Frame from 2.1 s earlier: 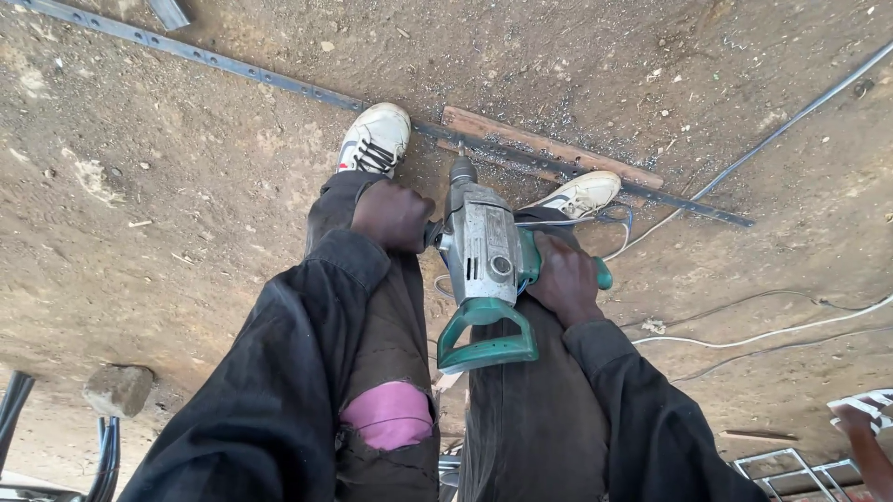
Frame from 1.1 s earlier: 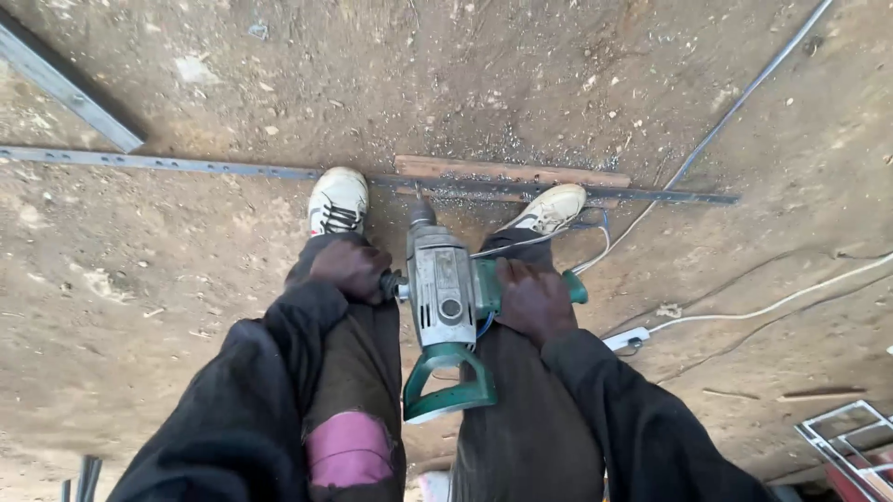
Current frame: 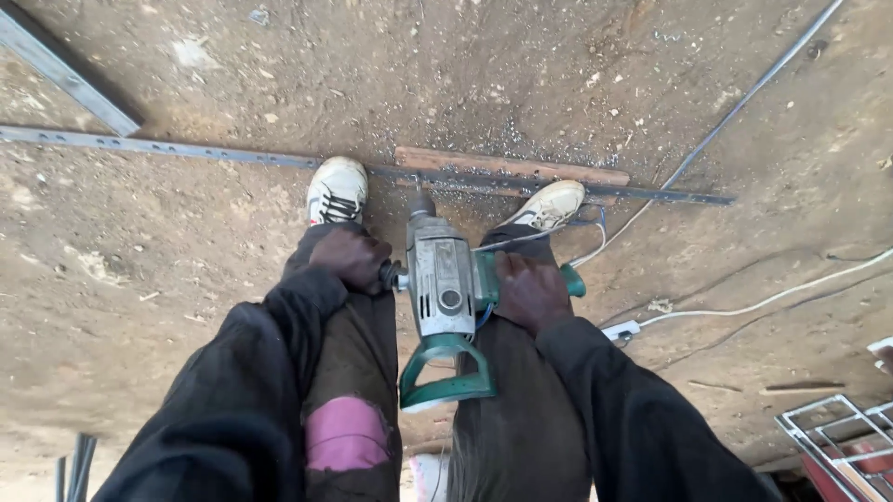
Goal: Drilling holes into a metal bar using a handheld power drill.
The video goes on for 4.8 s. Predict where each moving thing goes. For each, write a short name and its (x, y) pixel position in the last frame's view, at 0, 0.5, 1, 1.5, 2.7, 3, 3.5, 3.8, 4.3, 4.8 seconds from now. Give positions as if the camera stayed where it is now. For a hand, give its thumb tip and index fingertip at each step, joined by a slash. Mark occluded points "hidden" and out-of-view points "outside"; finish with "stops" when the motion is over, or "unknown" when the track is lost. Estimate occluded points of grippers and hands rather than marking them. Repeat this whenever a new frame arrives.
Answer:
right hand: (502, 274)/(501, 256) (500, 266)/(501, 259) (492, 284)/(500, 262) (496, 280)/(500, 256) (493, 286)/(498, 261) (491, 291)/(495, 259) (493, 278)/(497, 258) (493, 282)/(499, 259) (495, 273)/(501, 255) (488, 271)/(498, 257)

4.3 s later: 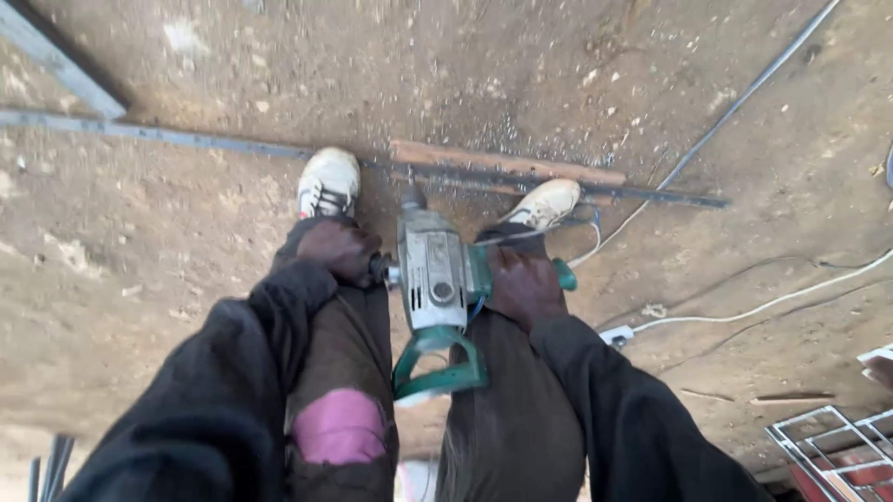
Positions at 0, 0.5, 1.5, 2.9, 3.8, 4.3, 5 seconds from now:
left hand: (369, 279)/(362, 253) (369, 275)/(360, 252) (383, 269)/(371, 252) (355, 269)/(353, 244) (355, 274)/(357, 243) stops
right hand: (488, 269)/(495, 251) (481, 266)/(491, 252) (487, 276)/(497, 264) (467, 290)/(472, 255) (472, 262)/(477, 253) (472, 240)/(477, 248) (469, 265)/(474, 254)

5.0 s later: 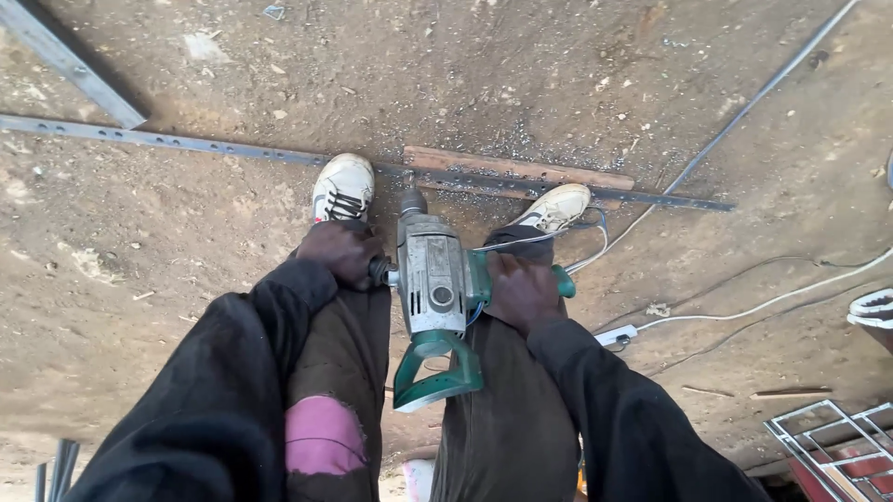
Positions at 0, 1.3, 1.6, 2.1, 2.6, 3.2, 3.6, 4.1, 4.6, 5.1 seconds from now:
green and silver power drill: (433, 275) (432, 276) (435, 274) (433, 273) (437, 272) (438, 272) (442, 272) (436, 270) (432, 266) (463, 317)
left hand: (368, 282)/(369, 253) (369, 285)/(370, 252) (374, 282)/(370, 254) (369, 280)/(373, 246) (374, 274)/(372, 250) (368, 280)/(374, 250) (374, 280)/(368, 254) (380, 278)/(370, 252) (374, 271)/(362, 258) (397, 309)/(388, 306)
right hand: (485, 270)/(490, 259) (488, 286)/(495, 261) (492, 286)/(495, 262) (484, 262)/(494, 263) (481, 267)/(491, 258) (489, 274)/(497, 250) (488, 273)/(497, 256) (492, 270)/(495, 260) (481, 292)/(494, 253) (507, 340)/(505, 296)

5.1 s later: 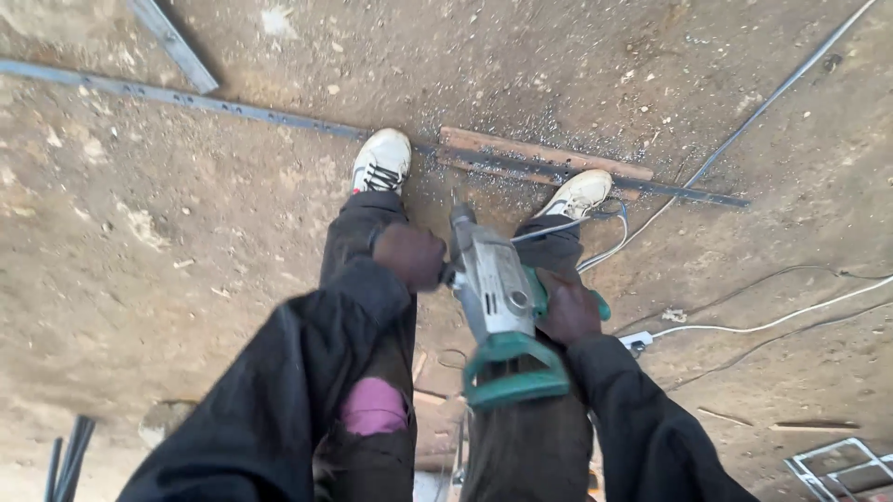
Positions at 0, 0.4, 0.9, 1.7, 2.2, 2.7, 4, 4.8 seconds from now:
green and silver power drill: (494, 282) (520, 316) (520, 328) (507, 319) (509, 320) (505, 317) (568, 304) (543, 261)
long flat metal bar with holes: (421, 146) (421, 146) (421, 146) (466, 163) (424, 149) (416, 147) (380, 141) (380, 141)
left hand: (436, 266)/(428, 263) (468, 334)/(458, 324) (495, 373)/(476, 364) (490, 369)/(476, 364) (494, 370)/(481, 363) (493, 368)/(480, 365) (504, 296)/(501, 293) (476, 250)/(481, 249)
right hand: (532, 309)/(533, 268) (553, 326)/(545, 297) (698, 216)/(685, 200) (664, 202)/(660, 204) (576, 174)/(572, 179) (549, 166)/(545, 173) (614, 324)/(600, 284) (594, 283)/(587, 253)

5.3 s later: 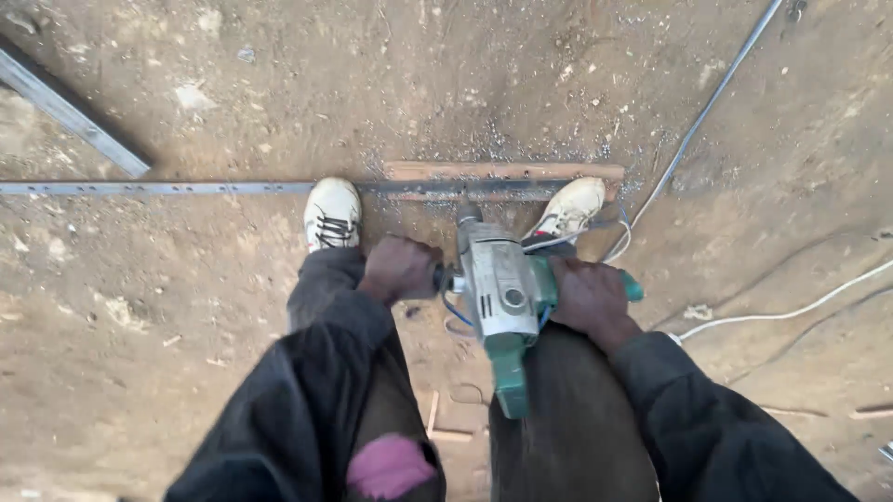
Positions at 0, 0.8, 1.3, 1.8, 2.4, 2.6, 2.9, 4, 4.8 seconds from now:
left hand: (430, 261)/(426, 273) (436, 281)/(433, 267) stops
right hand: (546, 301)/(553, 275) (554, 275)/(562, 265) (553, 286)/(558, 263) (554, 281)/(559, 263) (551, 277)/(561, 259) (547, 270)/(568, 255) (548, 277)/(560, 264) (553, 262)/(562, 260) (553, 271)/(564, 260)

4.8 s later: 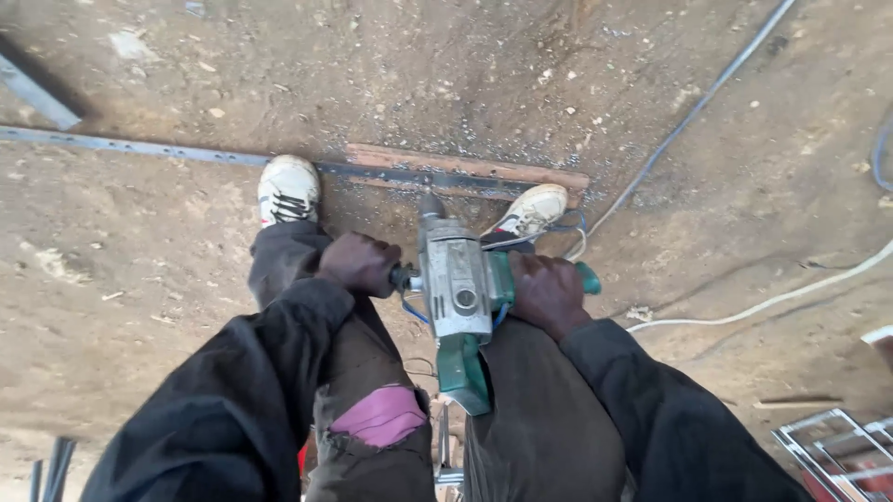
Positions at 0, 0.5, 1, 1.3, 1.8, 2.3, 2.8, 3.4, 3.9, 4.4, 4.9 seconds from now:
green and silver power drill: (455, 278) (467, 277) (465, 274) (463, 279) (483, 287) (494, 285) (487, 285) (484, 290) (489, 284) stops
left hand: (395, 278)/(393, 261) (395, 276)/(394, 259) (396, 277)/(397, 259) (398, 277)/(397, 261) (410, 282)/(407, 273) (420, 272)/(422, 266) (423, 266)/(419, 259) (427, 271)/(414, 263) (423, 278)/(418, 260) stops
right hand: (508, 279)/(521, 269) (507, 278)/(520, 266) (512, 275)/(523, 267) (517, 274)/(525, 273) (525, 303)/(533, 279) (533, 301)/(542, 273) (532, 307)/(539, 282) (518, 291)/(529, 274) (538, 288)/(543, 275) (540, 288)/(547, 272) (544, 280)/(550, 271)

